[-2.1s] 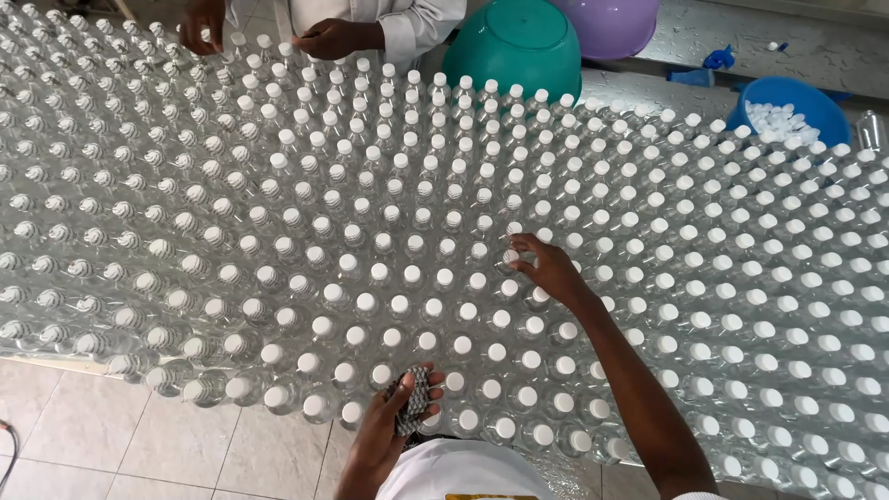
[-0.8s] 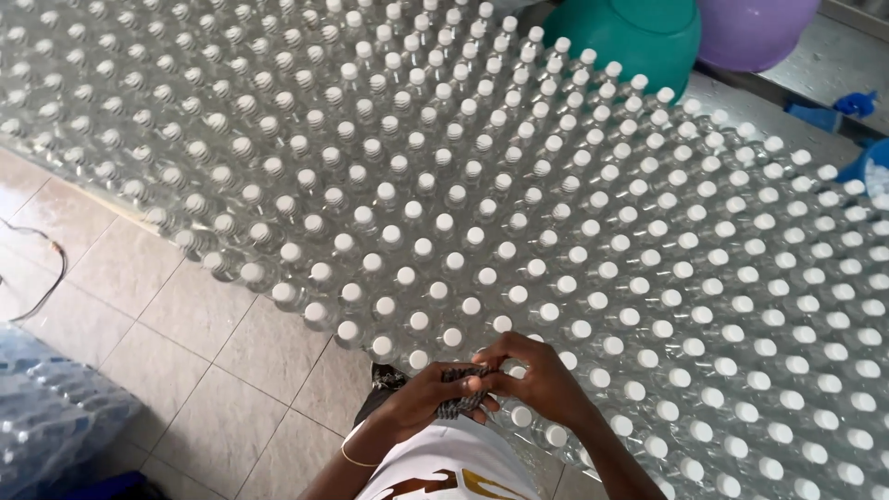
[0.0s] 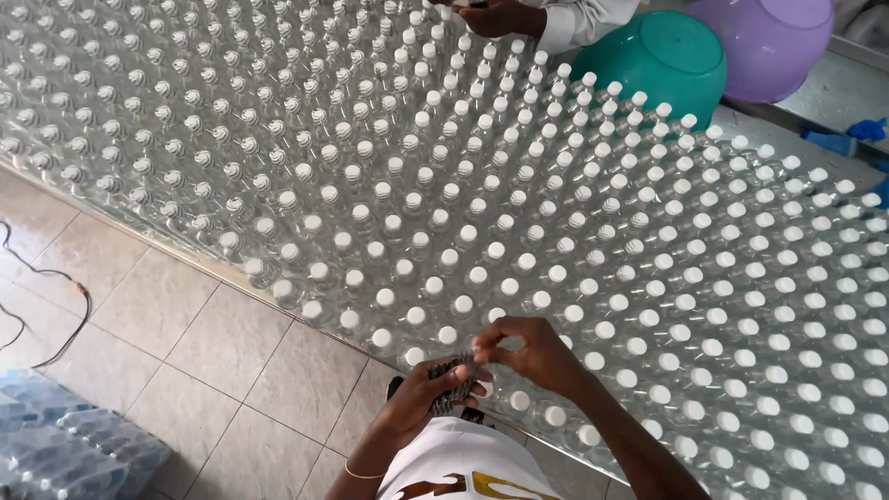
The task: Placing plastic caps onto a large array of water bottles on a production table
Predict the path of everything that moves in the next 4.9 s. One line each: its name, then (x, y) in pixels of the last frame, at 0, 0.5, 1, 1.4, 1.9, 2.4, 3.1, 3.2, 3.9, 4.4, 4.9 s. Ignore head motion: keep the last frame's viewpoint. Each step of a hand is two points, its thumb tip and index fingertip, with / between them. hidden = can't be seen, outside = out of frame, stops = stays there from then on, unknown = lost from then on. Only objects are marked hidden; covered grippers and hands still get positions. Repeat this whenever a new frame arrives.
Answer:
bundle of striped plastic cap seals: (451, 386) (384, 367) (371, 361) (376, 360) (387, 356) (414, 356) (421, 356) (416, 358) (429, 363) (431, 372) (443, 366)
striped clear cap seal: (472, 357) (469, 215) (469, 221) (465, 228) stops
striped clear cap seal: hidden hidden hidden hidden hidden (423, 322) (487, 245) (494, 236) (494, 248) stops
left hand: (467, 371)/(484, 370) (393, 348)/(415, 343) (373, 341)/(398, 337) (381, 339)/(406, 336) (393, 337)/(417, 335) (425, 338)/(448, 341) (425, 337)/(446, 335) (420, 338)/(442, 334) (431, 349)/(451, 342) (434, 355)/(454, 346) (449, 347)/(466, 346)
right hand: (475, 360)/(478, 352) (468, 218)/(465, 204) (469, 214)/(467, 205) (466, 228)/(470, 223) (469, 240)/(470, 221) (427, 335)/(427, 322) (490, 249)/(486, 239) (500, 233)/(494, 225) (497, 258)/(492, 236) (497, 259)/(489, 242) (498, 262)/(484, 237)

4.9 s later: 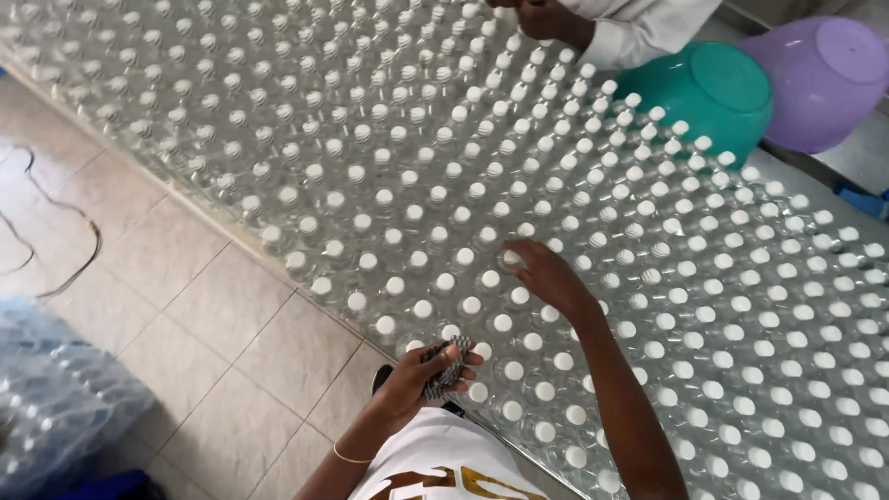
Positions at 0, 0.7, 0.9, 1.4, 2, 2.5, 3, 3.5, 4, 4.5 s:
bundle of striped plastic cap seals: (446, 368) (465, 380) (461, 373) (445, 368) (440, 372) (444, 382) (442, 376) (444, 367) (439, 366) (437, 377)
striped clear cap seal: (511, 257) (588, 259) (588, 259) hidden hidden hidden hidden hidden hidden hidden
striped clear cap seal: hidden (485, 353) (484, 346) (478, 332) (505, 304) (546, 260) (545, 270) (543, 271) (541, 272) hidden
left hand: (455, 351)/(471, 352) (484, 365)/(503, 370) (479, 357)/(496, 362) (460, 354)/(476, 356) (452, 358)/(469, 355) (457, 362)/(474, 362) (455, 357)/(474, 357) (454, 349)/(473, 352) (449, 349)/(469, 352) (456, 372)/(474, 379)
right hand: (514, 273)/(504, 245) (485, 362)/(482, 342) (489, 350)/(487, 338) (478, 341)/(480, 323) (510, 306)/(506, 296) (550, 259)/(547, 250) (547, 273)/(546, 265) (548, 277)/(546, 265) (544, 283)/(549, 262) (451, 373)/(450, 346)

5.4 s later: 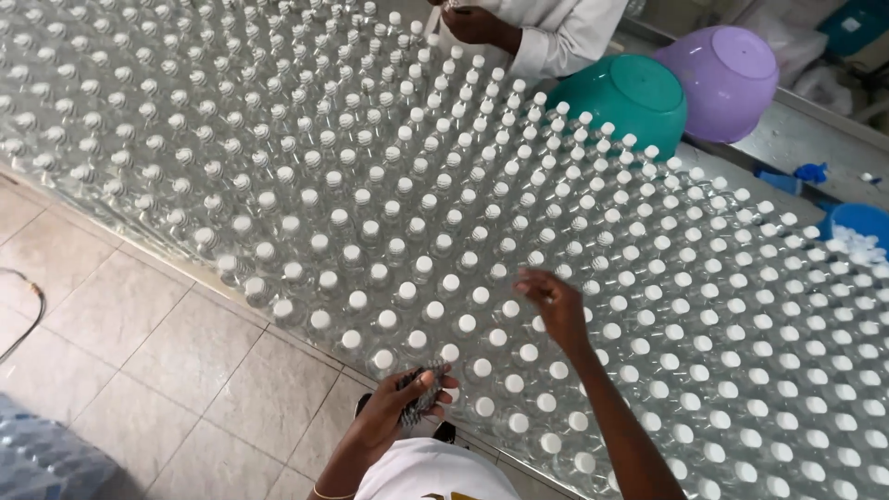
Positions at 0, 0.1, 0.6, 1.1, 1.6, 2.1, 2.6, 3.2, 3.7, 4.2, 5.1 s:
bundle of striped plastic cap seals: (421, 396) (429, 404) (459, 442) (470, 451) (454, 448) (428, 427) (424, 404) (416, 393) (435, 381) (459, 403) (429, 390)
striped clear cap seal: hidden hidden hidden hidden hidden hidden hidden hidden hidden (486, 381) (559, 289)
left hand: (431, 377)/(450, 372) (438, 386)/(455, 379) (464, 419)/(477, 407) (474, 431)/(487, 418) (458, 429)/(472, 411) (431, 406)/(449, 396) (431, 384)/(448, 376) (422, 373)/(439, 365) (439, 364)/(460, 357) (479, 391)/(496, 393) (437, 371)/(456, 366)
right hand: (521, 289)/(522, 272) (532, 275)/(533, 261) (533, 278)/(529, 265) (535, 276)/(527, 264) (534, 275)/(529, 264) (531, 271)/(529, 263) (528, 278)/(533, 278) (533, 292)/(537, 289) (508, 325)/(516, 316) (482, 391)/(483, 376) (565, 284)/(559, 276)

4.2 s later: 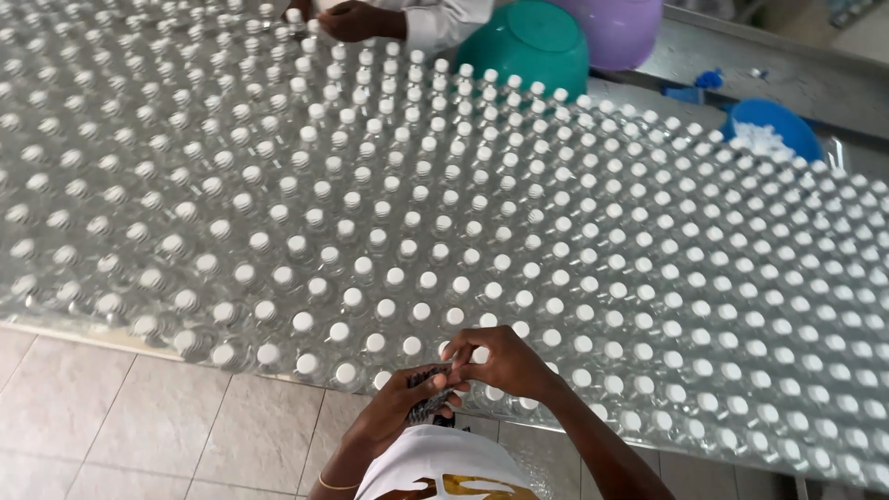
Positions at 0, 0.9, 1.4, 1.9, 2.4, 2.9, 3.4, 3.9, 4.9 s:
bundle of striped plastic cap seals: (429, 396) (399, 391) (408, 396) (399, 396) (391, 396) (393, 407) (379, 440) outside (250, 476)
striped clear cap seal: (450, 367) (503, 255) (502, 260) (506, 259) (505, 258) hidden hidden hidden hidden
left hand: (445, 379)/(464, 374) (402, 370)/(421, 358) (410, 371)/(428, 361) (400, 373)/(419, 363) (393, 372)/(411, 367) (403, 387)/(418, 385) (383, 417)/(404, 410) (366, 483)/(386, 462) (246, 456)/(279, 430)
right hand: (449, 377)/(446, 362) (507, 248)/(500, 242) (497, 261)/(506, 258) (502, 269)/(510, 256) (502, 273)/(508, 239) (572, 357)/(604, 332) (542, 344)/(579, 318) (515, 339)/(543, 306) (373, 328)/(388, 290)

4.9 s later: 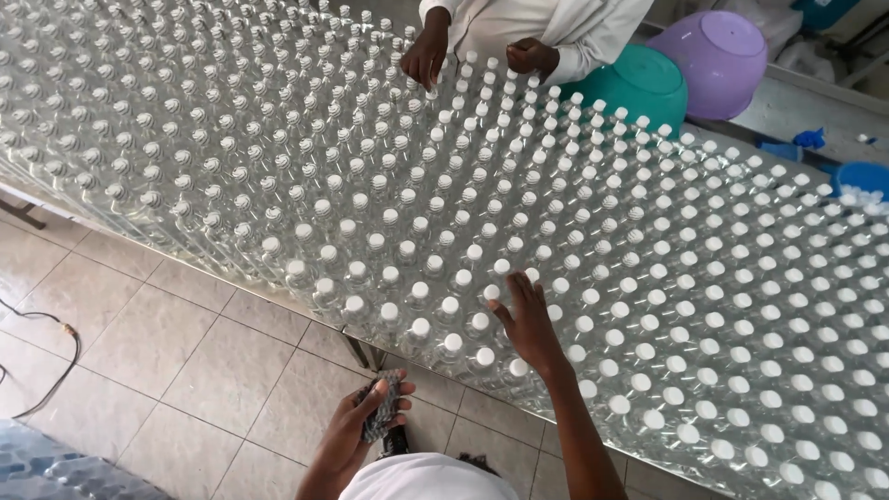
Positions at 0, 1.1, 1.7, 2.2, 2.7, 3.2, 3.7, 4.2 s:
bundle of striped plastic cap seals: (381, 407) (434, 414) (529, 395) (561, 376) (548, 367) (549, 359) (553, 353) (565, 363)
striped clear cap seal: hidden (454, 390) (559, 366) (652, 275) (644, 278) (639, 281) stops
left hand: (383, 387)/(403, 375) (457, 402)/(471, 411) (544, 370)/(553, 387) (572, 356)/(576, 353) (557, 345)/(561, 344) (559, 336)/(565, 336) (565, 331)/(570, 332) (577, 340)/(583, 343)
right hand: (492, 304)/(504, 275) (455, 397)/(452, 382) (574, 358)/(567, 347) (668, 273)/(658, 269) (646, 278)/(643, 277) (642, 289)/(637, 269) (638, 293)/(630, 273) (638, 296)/(629, 269)

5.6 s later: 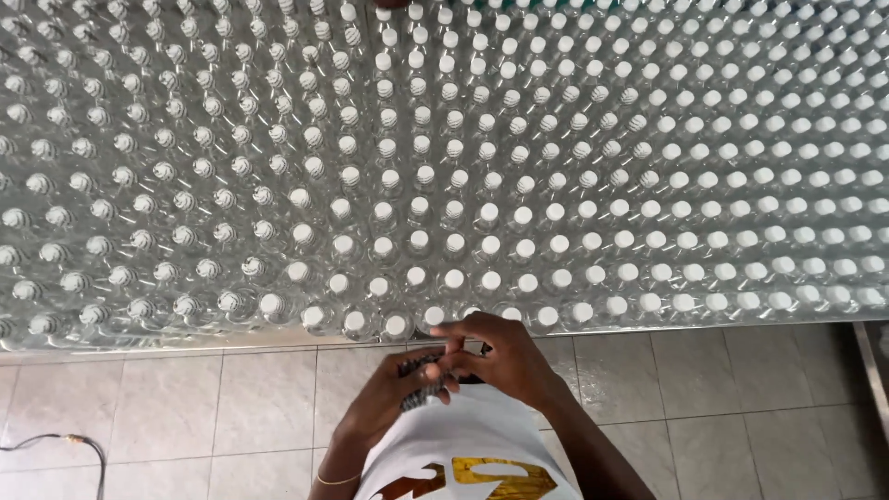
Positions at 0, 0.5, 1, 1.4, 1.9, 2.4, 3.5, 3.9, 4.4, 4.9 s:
bundle of striped plastic cap seals: (422, 381) (384, 370) (404, 351) (419, 345) (425, 342) (439, 331) (498, 312) (438, 341) (391, 357) (391, 358)
striped clear cap seal: (442, 349) (486, 234) (489, 206) (492, 205) (490, 207) (490, 206) hidden hidden hidden hidden
striped clear cap seal: hidden hidden hidden hidden hidden hidden (518, 287) (483, 268) (452, 272) (450, 270)
left hand: (442, 372)/(458, 362) (390, 351)/(405, 330) (411, 331)/(424, 314) (421, 321)/(433, 305) (424, 319)/(434, 304) (440, 306)/(447, 293) (520, 296)/(532, 293) (448, 322)/(459, 306) (390, 332)/(405, 313) (393, 334)/(407, 315)
right hand: (441, 362)/(434, 330) (486, 235)/(487, 219) (492, 198)/(485, 187) (495, 206)/(491, 197) (492, 210)/(495, 208) (493, 218)/(495, 206) (520, 293)/(517, 278) (487, 267)/(481, 257) (456, 271)/(448, 265) (451, 266)/(440, 258)

